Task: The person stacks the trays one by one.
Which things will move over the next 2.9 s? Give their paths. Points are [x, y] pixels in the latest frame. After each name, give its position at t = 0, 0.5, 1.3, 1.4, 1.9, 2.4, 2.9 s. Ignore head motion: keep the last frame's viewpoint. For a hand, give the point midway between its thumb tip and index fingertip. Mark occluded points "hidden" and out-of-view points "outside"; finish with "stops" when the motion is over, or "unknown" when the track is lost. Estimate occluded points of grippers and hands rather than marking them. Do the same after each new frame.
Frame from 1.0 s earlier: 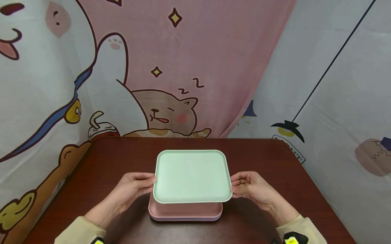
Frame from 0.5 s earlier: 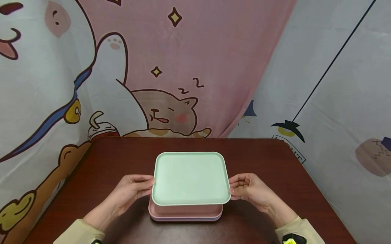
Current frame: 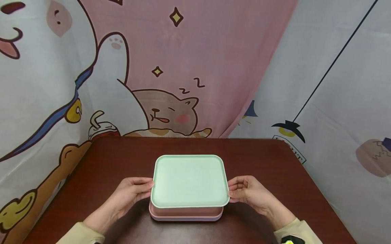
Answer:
mint green tray: [190, 180] [189, 183] [188, 187] [188, 187] [187, 189] stops
left hand: [159, 183] [158, 186] [158, 189] stops
right hand: [231, 191] [230, 194] [229, 198] [228, 199] [227, 201] stops

